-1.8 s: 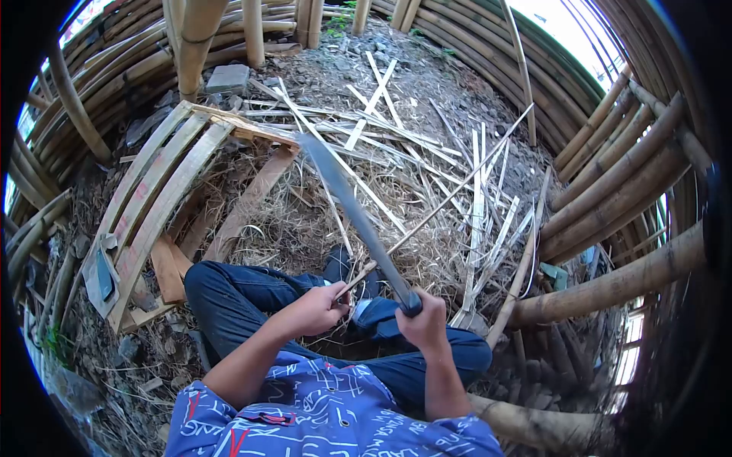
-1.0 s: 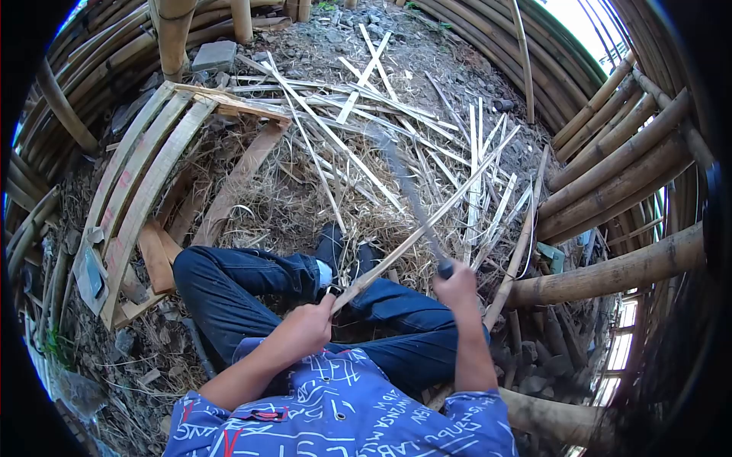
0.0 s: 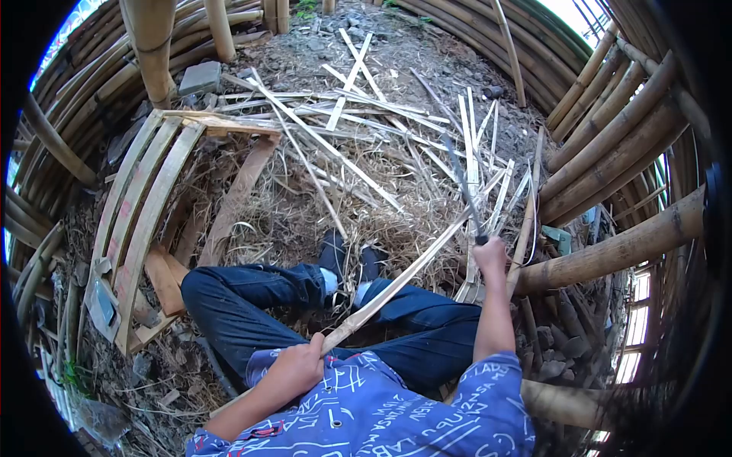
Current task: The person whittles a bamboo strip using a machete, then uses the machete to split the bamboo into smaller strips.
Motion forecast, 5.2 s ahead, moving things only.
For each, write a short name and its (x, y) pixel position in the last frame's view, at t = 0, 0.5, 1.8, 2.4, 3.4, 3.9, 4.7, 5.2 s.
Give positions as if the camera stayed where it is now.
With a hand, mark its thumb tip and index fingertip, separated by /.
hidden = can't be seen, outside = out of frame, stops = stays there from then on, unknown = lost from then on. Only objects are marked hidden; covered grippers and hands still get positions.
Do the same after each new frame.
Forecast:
machete with dark handle: (464, 189) (341, 251) (406, 197) (344, 262) (421, 220) (454, 239) (462, 234) (322, 244)
long flat bamboo strip: (395, 286) (407, 231) (388, 244) (399, 250) (333, 190) (343, 163) (373, 202) (327, 269)
left hand: (320, 353)/(315, 344) (328, 322)/(321, 317) (319, 324)/(311, 319) (318, 323)/(314, 311) (280, 301)/(271, 305) (243, 282)/(222, 285) (261, 278)/(255, 282) (299, 308)/(285, 299)
right hand: (478, 241)/(481, 242) (404, 282)/(410, 272) (435, 258)/(440, 251) (398, 297)/(402, 288) (393, 295)/(399, 296) (419, 296)/(421, 295) (411, 311)/(414, 305) (362, 319)/(363, 312)

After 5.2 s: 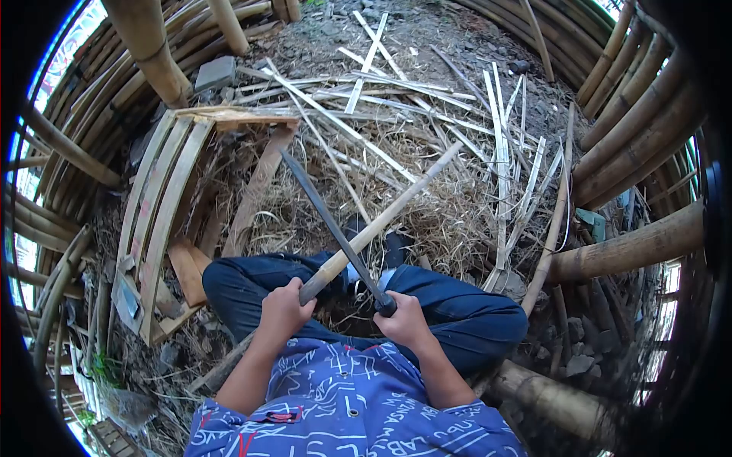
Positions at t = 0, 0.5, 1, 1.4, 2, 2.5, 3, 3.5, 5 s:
machete with dark handle: (336, 232) (319, 250) (366, 222) (415, 194) (415, 196) (441, 196) (425, 252) (317, 245) (314, 262)
long flat bamboo strip: (343, 258) (356, 267) (356, 272) (351, 285) (338, 281) (320, 266) (335, 248) (346, 260) (348, 257)
left hand: (314, 298)/(299, 289) (322, 306)/(312, 294) (324, 310)/(314, 302) (311, 329)/(301, 325) (280, 341)/(269, 339) (271, 328)/(256, 330) (303, 298)/(286, 301) (320, 290)/(312, 285) (319, 291)/(309, 291)
right hand: (377, 310)/(379, 303) (365, 305)/(368, 294) (397, 271)/(403, 270) (432, 244)/(436, 243) (442, 232)/(448, 230) (448, 241)/(453, 243) (402, 271)/(406, 274) (357, 304)/(358, 294) (372, 295)/(376, 284)

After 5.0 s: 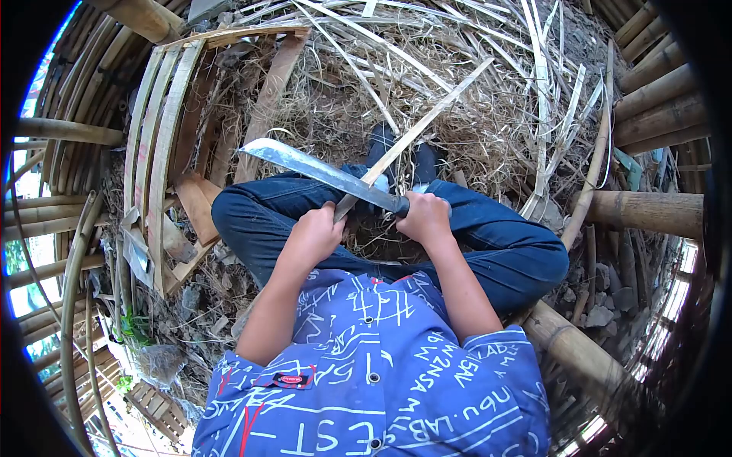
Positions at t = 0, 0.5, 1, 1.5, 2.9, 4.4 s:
machete with dark handle: (335, 178) (436, 113) (313, 166) (421, 108) (361, 153) (388, 135)
long flat bamboo strip: (375, 171) (316, 173) (360, 166) (352, 190) (365, 192) (364, 205)
left hand: (342, 213)/(331, 213) (283, 228)/(271, 233) (319, 220)/(305, 224) (314, 241)/(301, 244) (328, 248)/(322, 260) (317, 281)/(312, 283)
right hand: (403, 215)/(408, 202) (460, 170)/(464, 169) (384, 208)/(386, 197) (457, 162)/(462, 158) (419, 192)/(425, 184) (442, 166)/(446, 159)

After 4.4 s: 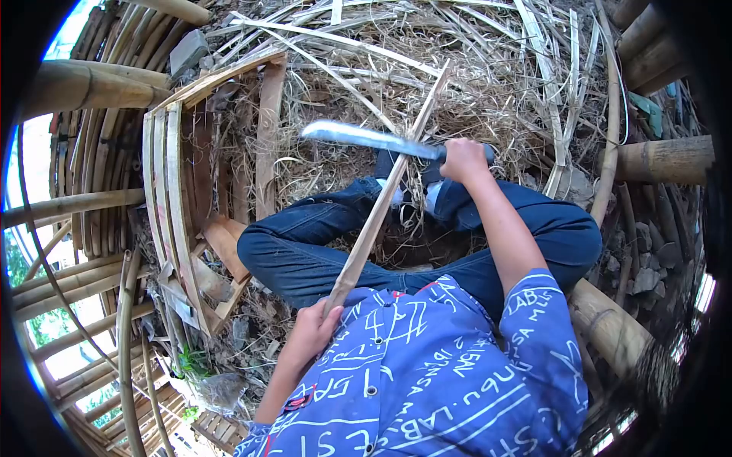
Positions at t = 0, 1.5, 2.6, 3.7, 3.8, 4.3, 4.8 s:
machete with dark handle: (387, 142) (411, 130) (326, 202) (332, 217) (342, 205) (341, 209) (346, 191)
long flat bamboo strip: (374, 223) (378, 232) (381, 199) (371, 207) (369, 222) stops
left hand: (340, 306)/(337, 307) (346, 303)/(349, 299) (354, 271)/(353, 276) (348, 272)/(348, 278) (348, 276)/(349, 282) (347, 278)/(347, 285) (354, 276)/(356, 282)
right hand: (450, 161)/(453, 152) (467, 161)/(472, 156) (410, 232)/(410, 220) (407, 230)/(408, 217) (416, 221)/(419, 210) (417, 218)/(418, 205) (418, 210)/(420, 200)

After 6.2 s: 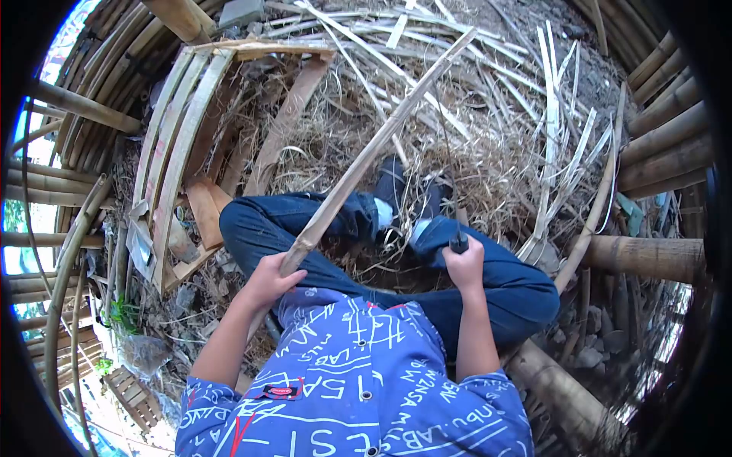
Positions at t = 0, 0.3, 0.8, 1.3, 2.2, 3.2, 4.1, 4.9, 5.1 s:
machete with dark handle: (451, 185) (463, 166) (422, 145) (444, 120) (549, 120) (461, 141) (512, 143) (456, 132) (447, 127)
long flat bamboo strip: (343, 190) (353, 164) (381, 196) (391, 210) (373, 244) (395, 229) (386, 237) (391, 214) (383, 202)
left hand: (305, 271)/(300, 264) (302, 266)/(299, 255) (305, 293)/(295, 280) (306, 305)/(298, 292) (282, 323)/(274, 311) (309, 319)/(307, 304) (297, 322)/(293, 309) (308, 307)/(299, 297) (301, 300)/(293, 290)
right hand: (449, 241)/(452, 243) (458, 236)/(460, 234) (488, 196)/(495, 189) (496, 194)/(504, 189) (558, 186)/(562, 188) (491, 215)/(496, 210) (522, 207)/(523, 206) (493, 199)/(499, 195) (480, 195)/(485, 190)

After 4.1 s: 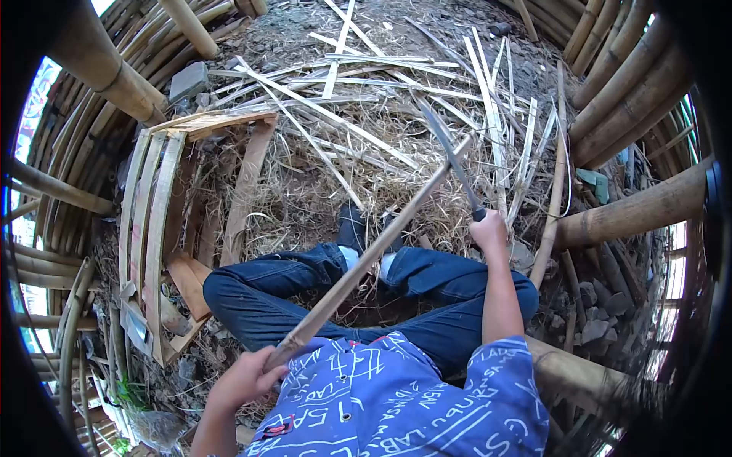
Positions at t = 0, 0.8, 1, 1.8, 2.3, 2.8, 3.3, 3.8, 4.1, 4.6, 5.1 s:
machete with dark handle: (453, 162) (396, 168) (386, 166) (433, 148) (412, 180) (404, 183) (364, 201) (380, 208) (300, 246) (307, 263) (371, 199)
long flat bamboo strip: (349, 281) (349, 260) (340, 251) (354, 288) (351, 267) (340, 281) (341, 256) (345, 273) (335, 251) (338, 262) (336, 266)
left hand: (288, 370)/(283, 360) (294, 356)/(285, 348) (287, 351)/(278, 344) (288, 373)/(275, 366) (291, 353)/(280, 346) (277, 351)/(267, 349) (283, 329)/(275, 328) (293, 338)/(287, 336) (305, 310)/(298, 314) (309, 315)/(299, 322) (305, 323)/(295, 330)
right hand: (477, 219)/(478, 217) (445, 220)/(451, 214) (431, 221)/(435, 214) (466, 202)/(472, 200) (446, 242)/(448, 235) (449, 234)/(453, 227) (414, 257)/(417, 250) (414, 263)/(418, 256) (354, 296)/(358, 286) (374, 284)/(375, 272) (414, 241)/(416, 236)

